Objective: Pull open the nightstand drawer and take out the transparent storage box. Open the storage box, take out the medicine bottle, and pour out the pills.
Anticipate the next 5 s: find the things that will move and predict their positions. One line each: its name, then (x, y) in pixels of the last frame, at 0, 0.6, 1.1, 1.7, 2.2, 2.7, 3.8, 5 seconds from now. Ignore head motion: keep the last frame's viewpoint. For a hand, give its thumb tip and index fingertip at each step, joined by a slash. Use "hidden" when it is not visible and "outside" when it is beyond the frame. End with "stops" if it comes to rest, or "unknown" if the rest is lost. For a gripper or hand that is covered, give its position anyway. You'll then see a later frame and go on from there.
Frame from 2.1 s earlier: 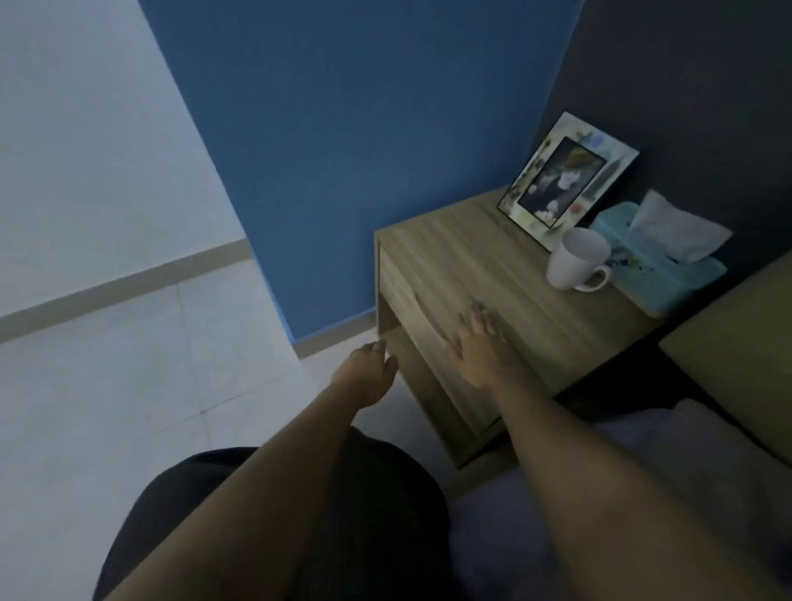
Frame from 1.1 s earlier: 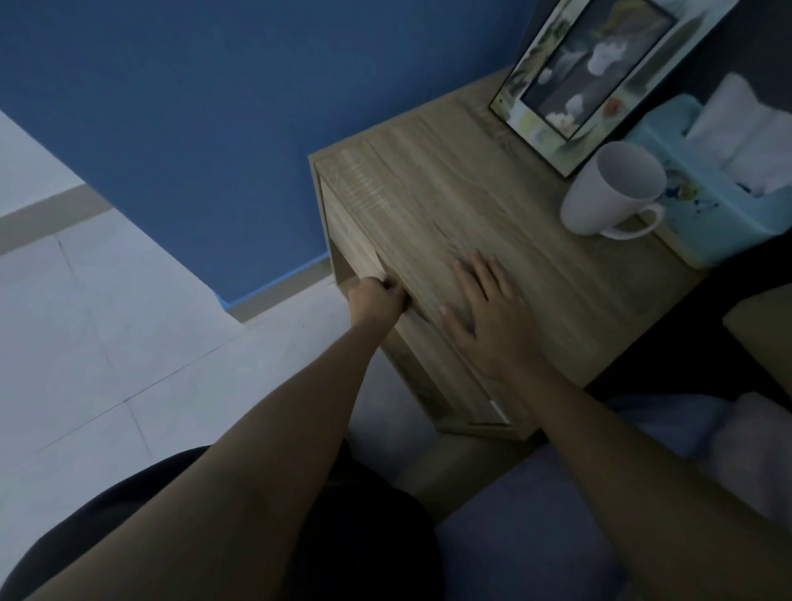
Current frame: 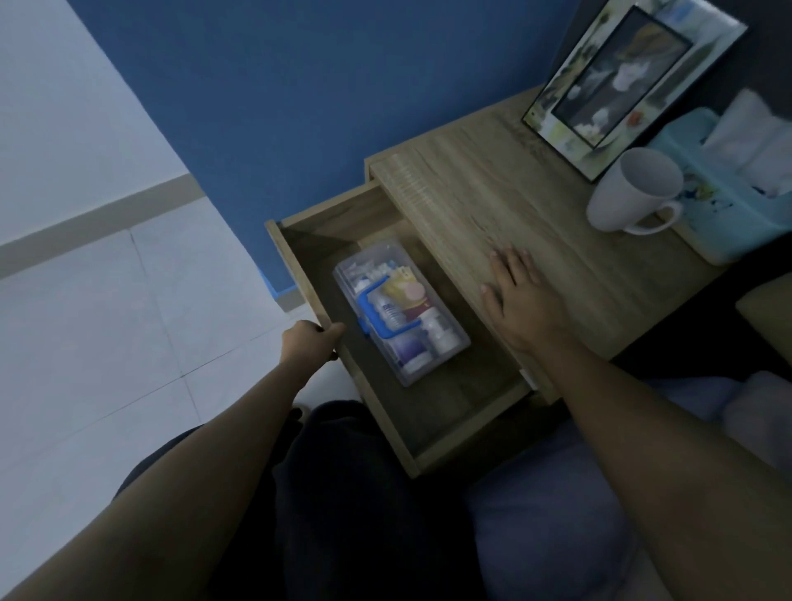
transparent storage box with blue handle: (401, 311) (387, 306) (392, 296) (378, 296) (419, 258) (505, 154) (498, 153) (491, 161)
left hand: (337, 324)/(334, 343) (354, 272)/(345, 256) (366, 258)/(358, 266) (353, 240)/(323, 266) (330, 141)/(280, 190) (408, 114)/(360, 155) (457, 185)/(447, 221) (418, 212)/(385, 186)
right hand: (489, 284)/(501, 251) (395, 342)/(441, 326) (388, 323)/(444, 316) (378, 318)/(446, 313) (441, 252)/(545, 216) (535, 149)/(611, 112) (517, 173)/(533, 141) (501, 191)/(530, 144)

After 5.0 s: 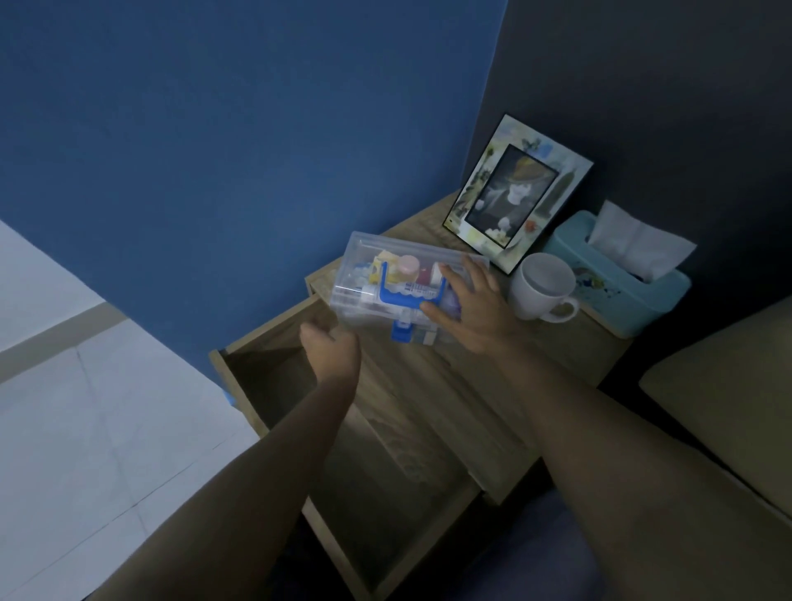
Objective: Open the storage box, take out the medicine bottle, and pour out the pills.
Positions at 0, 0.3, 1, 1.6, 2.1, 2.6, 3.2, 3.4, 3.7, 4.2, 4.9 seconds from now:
small clear medicine bottle: hidden hidden (408, 268) (408, 268) (405, 268) (414, 270) (419, 266) (412, 271) (445, 291) (525, 341) (543, 352)
pink bottle cap: (408, 264) (408, 264) (408, 264) (408, 264) (400, 260) (407, 264) (410, 259) (405, 268) (456, 304) (577, 401) (595, 402)
left hand: (354, 333)/(322, 309) (346, 315)/(334, 280) (387, 318)/(376, 280) (386, 318)/(376, 279) (383, 321)/(376, 281) (384, 320)/(376, 281) (378, 277)/(381, 251) (401, 278)/(403, 253) (419, 290)/(428, 258) (494, 315)/(491, 307) (511, 333)/(490, 328)
right hand: (424, 310)/(444, 264) (431, 314)/(446, 255) (469, 194)/(471, 180) (455, 206)/(456, 175) (410, 265)/(396, 253) (411, 277)/(405, 256) (415, 262)/(413, 247) (413, 265)/(410, 242) (437, 309)/(439, 257) (492, 351)/(501, 287) (507, 352)/(512, 315)

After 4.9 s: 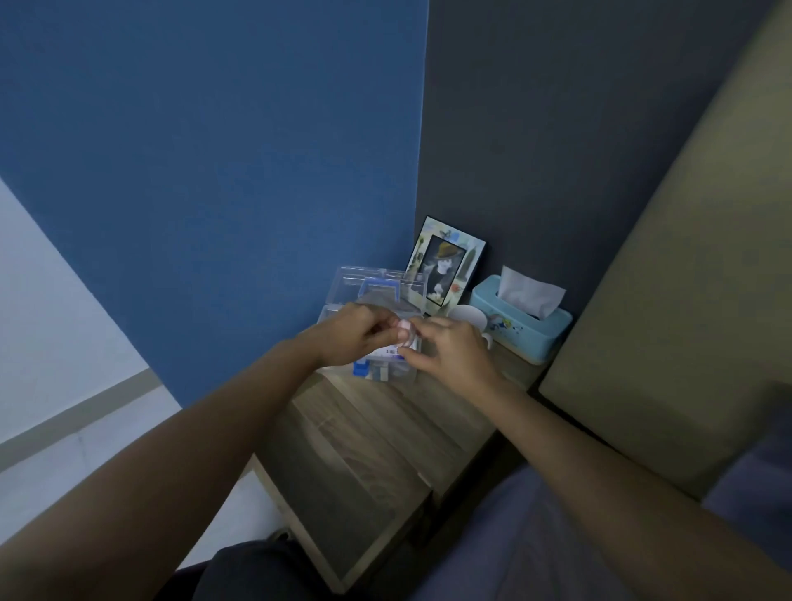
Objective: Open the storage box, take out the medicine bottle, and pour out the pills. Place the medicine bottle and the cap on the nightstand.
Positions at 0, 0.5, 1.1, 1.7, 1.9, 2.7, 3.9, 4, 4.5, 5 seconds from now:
small clear medicine bottle: (412, 335) (407, 329) (414, 331) (411, 332) (412, 333) (437, 400) (435, 409) stops
pink bottle cap: (405, 331) (399, 324) (405, 326) (402, 326) (402, 328) (402, 397) (411, 406) stops
left hand: (404, 334)/(399, 338) (398, 325)/(398, 321) (401, 331)/(404, 324) (404, 328)/(398, 333) (407, 332)/(403, 332) (407, 410)/(404, 397) (414, 415)/(407, 394) (407, 409)/(402, 395) (401, 414)/(397, 388) (401, 414)/(396, 387)
right hand: (403, 345)/(407, 326) (398, 339)/(403, 308) (401, 341)/(411, 311) (399, 344)/(407, 312) (401, 345)/(409, 314) (425, 413)/(435, 398) (429, 422)/(443, 405) (435, 415)/(449, 401) (503, 335)/(497, 340) (492, 324)/(474, 334)

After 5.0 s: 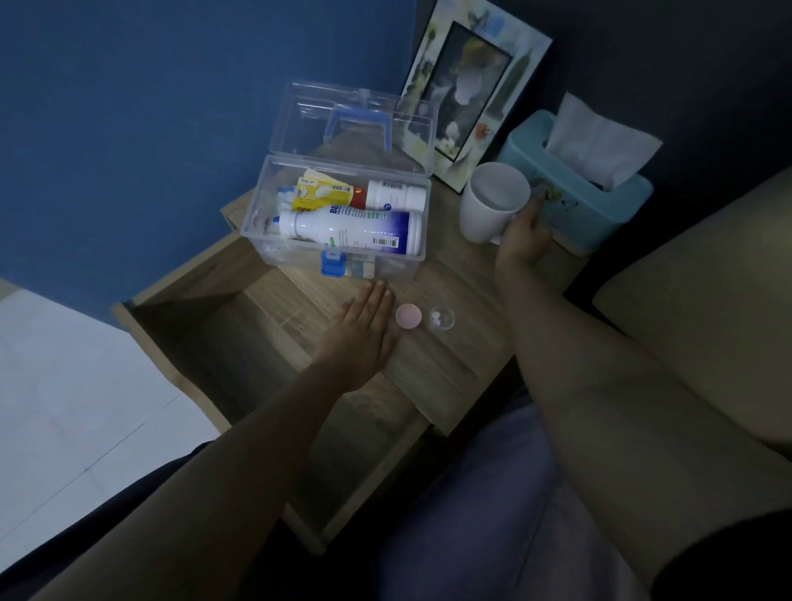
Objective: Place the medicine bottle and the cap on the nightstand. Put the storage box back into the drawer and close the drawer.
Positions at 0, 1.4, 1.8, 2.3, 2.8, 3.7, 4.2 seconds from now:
white mug: (493, 202) (481, 267) (477, 261) stops
left hand: (394, 327)/(386, 287) (396, 328)/(387, 287) (349, 314)/(344, 269) (277, 235)/(246, 211) (248, 213)/(259, 229) (225, 175)/(270, 212) (262, 205)/(268, 220)
right hand: (537, 196)/(504, 212) (522, 273)/(501, 273) (572, 225)/(563, 236) (437, 136)/(441, 153) (425, 100)/(440, 126) (394, 229)/(414, 195) (339, 216)/(328, 180)

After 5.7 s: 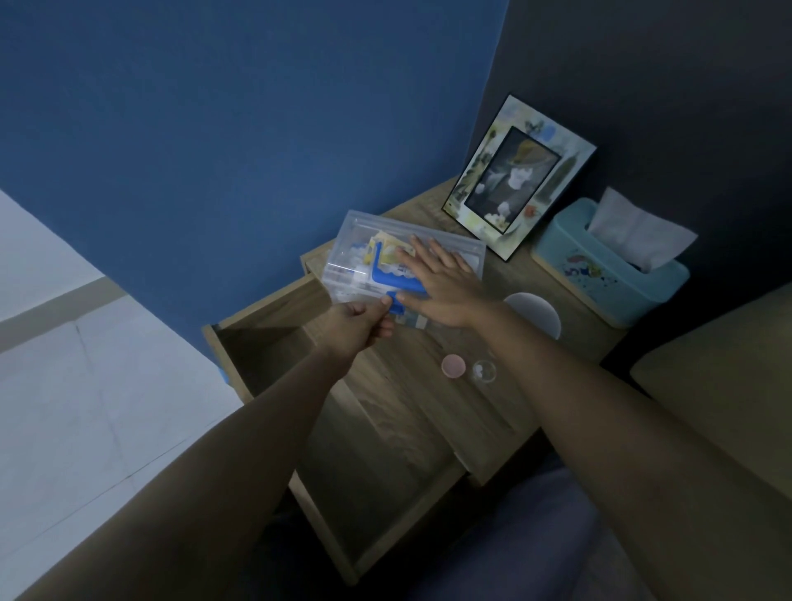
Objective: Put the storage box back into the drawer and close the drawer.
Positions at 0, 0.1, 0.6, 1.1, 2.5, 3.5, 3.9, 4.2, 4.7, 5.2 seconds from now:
transparent storage box with blue handle: (403, 268) (403, 267) (403, 267) (404, 268) (380, 243) (310, 441) (309, 394) (312, 387) (300, 391) (301, 395)
left hand: (389, 299)/(393, 317) (390, 302)/(393, 316) (389, 310)/(384, 324) (306, 275)/(311, 293) (324, 214)/(311, 243) (276, 333)/(270, 337) (291, 343)/(281, 352) unknown
right hand: (397, 290)/(398, 247) (397, 292)/(398, 247) (398, 294)/(399, 246) (397, 295)/(400, 246) (439, 206)/(486, 210) (365, 408)/(426, 395) (349, 406)/(403, 402) (352, 406)/(401, 403) (330, 416)/(383, 401) (348, 371)/(375, 325)

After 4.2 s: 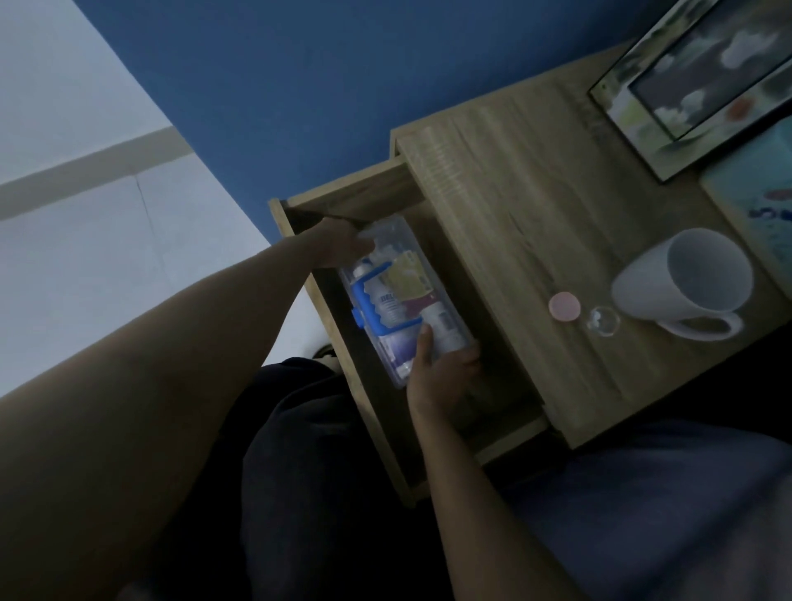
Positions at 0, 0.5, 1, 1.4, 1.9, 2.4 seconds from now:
wooden nightstand drawer: (398, 337) (398, 337) (401, 334) (420, 329) (438, 270) (439, 255)
transparent storage box with blue handle: (401, 301) (402, 310) (419, 320) (419, 320) hidden hidden
right hand: (427, 327)/(480, 335) (403, 334)/(464, 330) (432, 287)/(474, 238) (438, 283)/(474, 241) (436, 284)/(476, 241) (440, 278)/(473, 235)

